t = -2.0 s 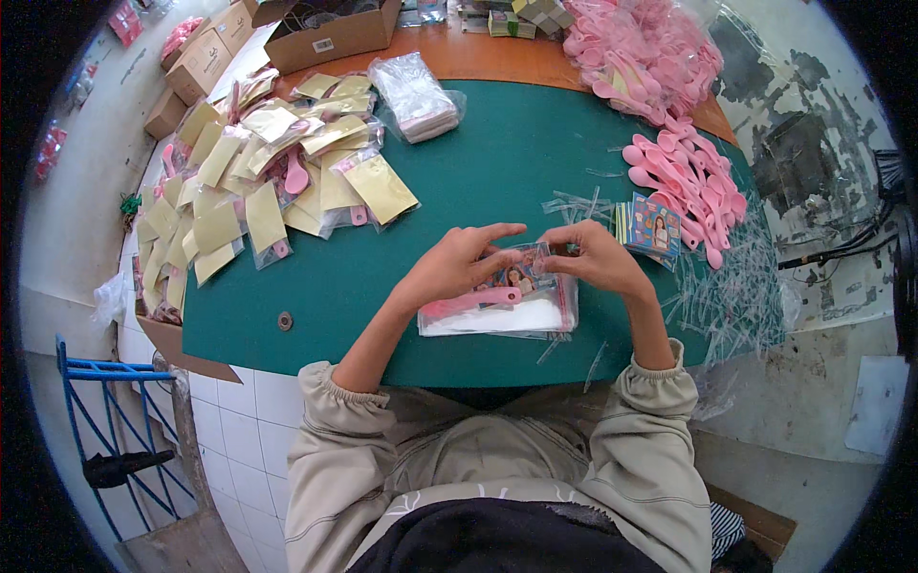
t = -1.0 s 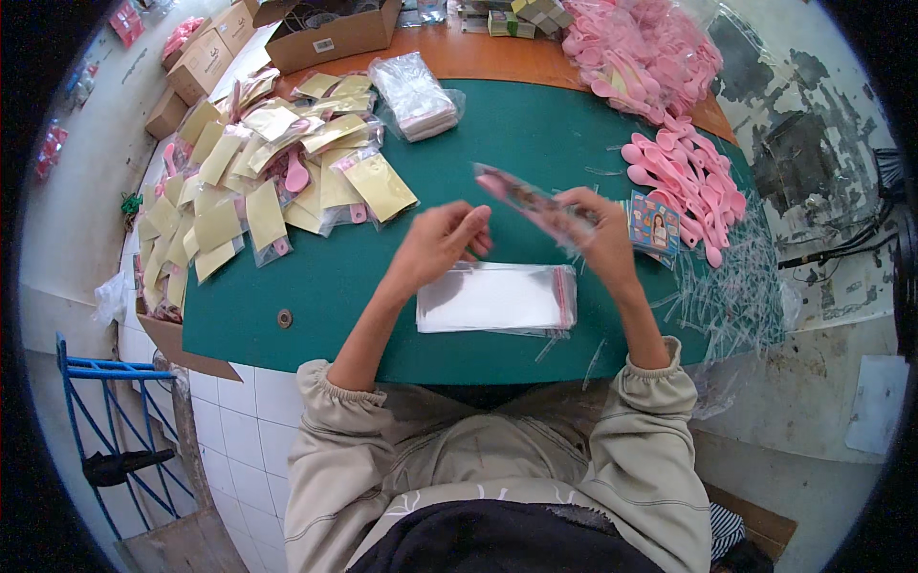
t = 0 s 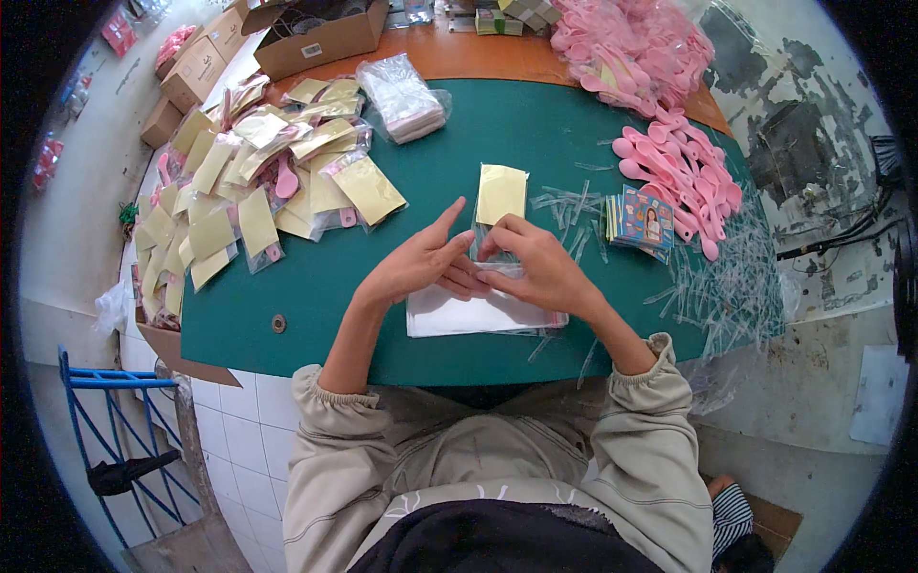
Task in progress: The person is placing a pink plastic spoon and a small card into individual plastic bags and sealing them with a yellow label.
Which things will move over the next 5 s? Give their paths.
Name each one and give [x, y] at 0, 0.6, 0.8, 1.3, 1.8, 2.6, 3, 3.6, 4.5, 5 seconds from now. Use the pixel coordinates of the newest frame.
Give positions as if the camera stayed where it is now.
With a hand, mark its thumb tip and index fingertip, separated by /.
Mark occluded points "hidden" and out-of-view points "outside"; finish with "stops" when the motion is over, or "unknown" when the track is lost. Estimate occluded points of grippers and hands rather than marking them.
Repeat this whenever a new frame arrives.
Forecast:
clear bag packed with pink spoon and card: [501, 205] [502, 200] [494, 201] [493, 200] [505, 202] [491, 198] [490, 199] [317, 129] hidden hidden
clear plastic bag: hidden hidden hidden hidden hidden hidden hidden [486, 295] [489, 271] [487, 238]
left hand: [472, 235]/[463, 207] [481, 242]/[471, 202] [475, 236]/[465, 197] [474, 222]/[492, 222] [471, 227]/[476, 215] [480, 230]/[471, 235] [474, 231]/[461, 229] [366, 167]/[346, 149] [500, 240]/[496, 230] [477, 218]/[476, 217]
right hand: [488, 272]/[491, 253] [491, 264]/[494, 255] [501, 262]/[504, 254] [536, 249]/[538, 204] [533, 229]/[532, 213] [515, 211]/[525, 216] [512, 213]/[527, 212] [668, 182]/[674, 174] [593, 187]/[597, 184] [579, 193]/[583, 179]

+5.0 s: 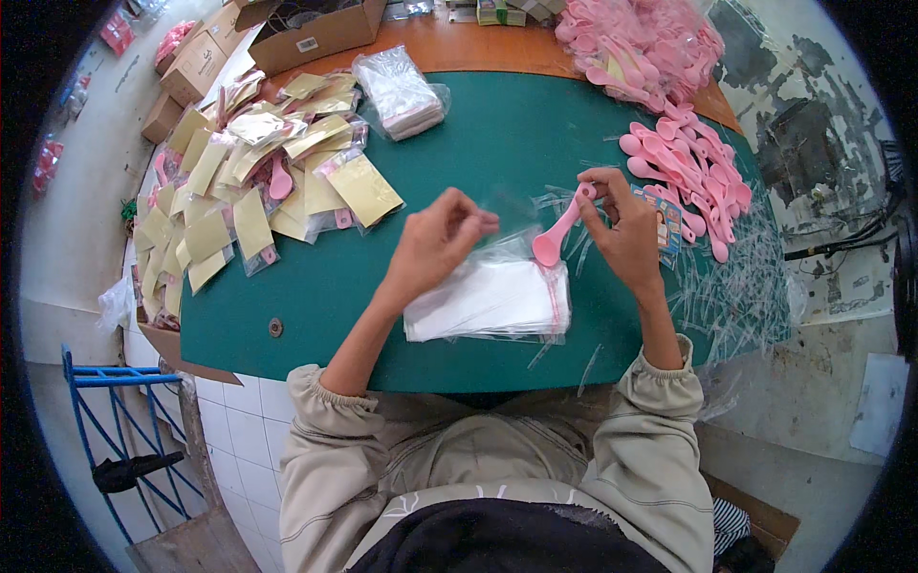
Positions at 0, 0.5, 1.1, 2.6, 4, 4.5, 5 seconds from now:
clear plastic bag: [488, 241] [486, 247] [488, 256] [474, 263] [515, 244] [534, 203] [511, 200]
pink plastic spoon: [564, 225] [551, 203] [550, 213] [465, 283] [513, 262] [523, 193] [529, 215]
blue picture card with yellow back: [663, 225] hidden hidden [577, 196] [515, 236] [534, 200] [510, 178]
left hand: [478, 219]/[477, 218] [491, 228]/[484, 207] [498, 237]/[502, 216] [496, 228]/[513, 240] [491, 270]/[499, 208] [485, 216]/[495, 217] [486, 221]/[487, 210]
right hand: [584, 194]/[590, 179] [601, 185]/[610, 172] [589, 188]/[599, 171] [617, 192]/[623, 180] [563, 237]/[576, 239] [544, 220]/[549, 201] [525, 225]/[536, 203]

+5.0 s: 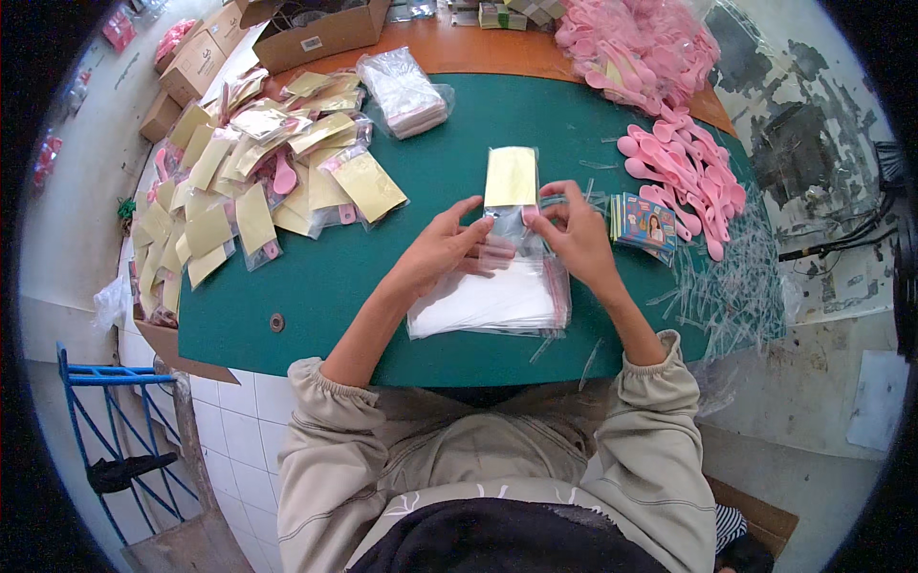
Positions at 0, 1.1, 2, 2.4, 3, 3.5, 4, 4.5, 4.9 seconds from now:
clear plastic bag: [512, 198] [511, 191] [509, 196] [505, 194] [504, 195] [271, 120] [271, 120] hidden hidden
clear plastic bag: hidden hidden hidden hidden hidden [498, 258] [491, 253] [479, 239] [477, 239]
pink plastic spoon: hidden hidden hidden hidden hidden hidden [693, 217] [584, 212] [505, 208]
left hand: [487, 218]/[487, 209] [483, 221]/[487, 205] [482, 227]/[483, 200] [491, 233]/[482, 226] [493, 232]/[492, 212] [471, 220]/[463, 197] [493, 243]/[495, 226] [490, 228]/[483, 213] [486, 223]/[479, 205]
right hand: [526, 223]/[536, 202] [576, 215]/[579, 211] [537, 228]/[538, 221] [534, 215]/[540, 217] [533, 219]/[535, 205] [690, 218]/[695, 208] [692, 220]/[698, 209] [601, 182]/[594, 190] [578, 211]/[578, 205]

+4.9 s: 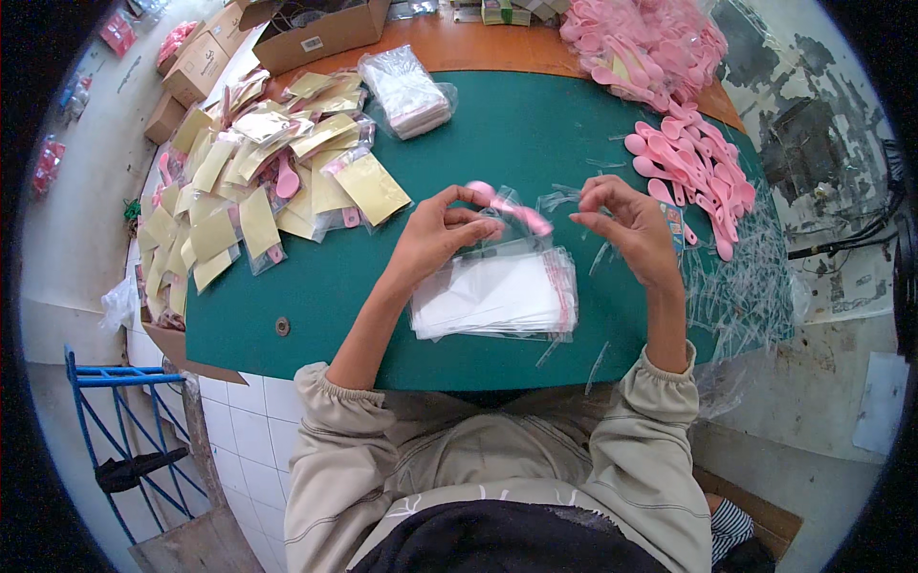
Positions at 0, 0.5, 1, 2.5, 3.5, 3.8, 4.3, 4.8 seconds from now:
clear plastic bag: [480, 241] [439, 217] [454, 227] [479, 232] [483, 264] [488, 258] [495, 269] [498, 271]
pink plastic spoon: [509, 209] [463, 200] [514, 184] [463, 255] [466, 279] [465, 279] [470, 281] [484, 283]
blue picture card with yellow back: [662, 225] [662, 225] [662, 225] [659, 225] [552, 218] [548, 225] [504, 263] [506, 264]
left hand: [490, 225]/[482, 206] [450, 199]/[447, 174] [458, 203]/[452, 188] [484, 201]/[502, 212] [499, 233]/[505, 241] [500, 235]/[505, 243] [506, 244]/[516, 220] [500, 263]/[504, 223]
right hand: [583, 212]/[583, 206] [497, 220]/[496, 207] [564, 169]/[552, 162] [662, 212]/[680, 205] [585, 190]/[591, 184] [576, 198]/[583, 190] [544, 240]/[539, 235] [538, 250]/[539, 242]

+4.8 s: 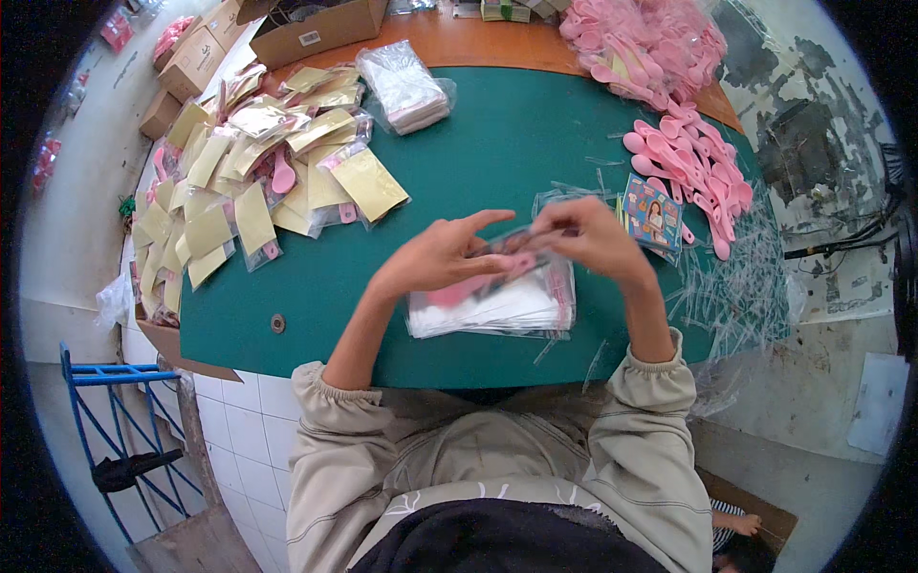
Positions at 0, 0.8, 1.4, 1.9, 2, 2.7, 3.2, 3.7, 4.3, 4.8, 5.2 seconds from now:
clear plastic bag: [495, 268] [503, 223] [513, 229] [490, 195] stops
pink plastic spoon: [480, 281] [498, 233] [509, 239] [509, 201] [515, 216] [509, 215] [505, 214] [512, 206] [516, 219] stops
blue picture card with yellow back: [505, 262] [500, 219] [509, 221] [483, 175] [492, 182] [498, 174] [492, 172] [494, 167] [496, 179] stops
left hand: [497, 260]/[501, 220] [469, 242]/[470, 213] [473, 242]/[478, 215] [488, 217]/[505, 212] [492, 228]/[510, 214] [477, 229]/[475, 197] [473, 213]/[490, 209] [472, 207]/[489, 205] [480, 227]/[474, 218] [479, 225]/[470, 216] [483, 229]/[478, 205]
right hand: [535, 248]/[536, 239] [562, 220]/[557, 213] [551, 231]/[552, 226] [522, 214]/[529, 189] [519, 213]/[525, 188] [491, 259]/[495, 244] [617, 168]/[615, 162] [522, 223]/[524, 204] [525, 218]/[533, 217] [525, 207]/[536, 210] [523, 212]/[527, 198]

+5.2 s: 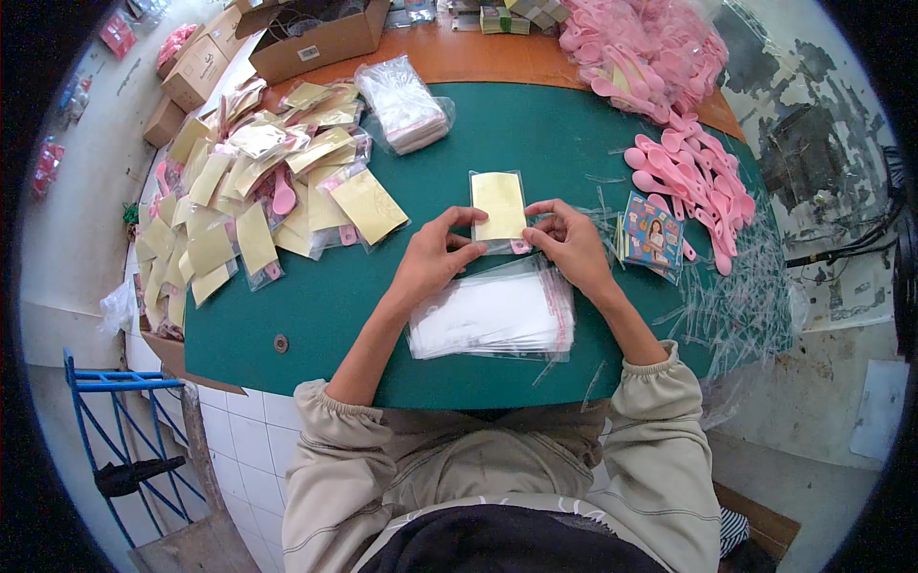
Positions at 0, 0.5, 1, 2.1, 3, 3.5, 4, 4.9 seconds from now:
clear plastic bag: [499, 212] [338, 156] hidden hidden hidden hidden hidden hidden
blue picture card with yellow back: [498, 205] [338, 153] hidden hidden hidden hidden hidden hidden
pile of yellow-backed spoon packets: [250, 188] [250, 182] [228, 172] [198, 181] stops
pink plastic spoon: hidden hidden hidden hidden [687, 131] [642, 126] [591, 163] [562, 181]
clear plastic bag: hidden hidden [490, 300] [490, 300] [445, 383] [450, 404] [466, 338] [493, 225]
left hand: [485, 248]/[481, 224] [388, 211]/[367, 168] [314, 212]/[310, 168] [480, 259]/[467, 238] [492, 370]/[513, 309] [508, 407]/[511, 387] [499, 411]/[501, 407] [490, 220]/[483, 202]
right hand: [526, 231]/[530, 217] [547, 220]/[530, 209] [684, 220]/[676, 197] [756, 161]/[758, 156] [689, 150]/[688, 148] [655, 151]/[651, 134] [621, 154]/[611, 143] [592, 161]/[592, 150]

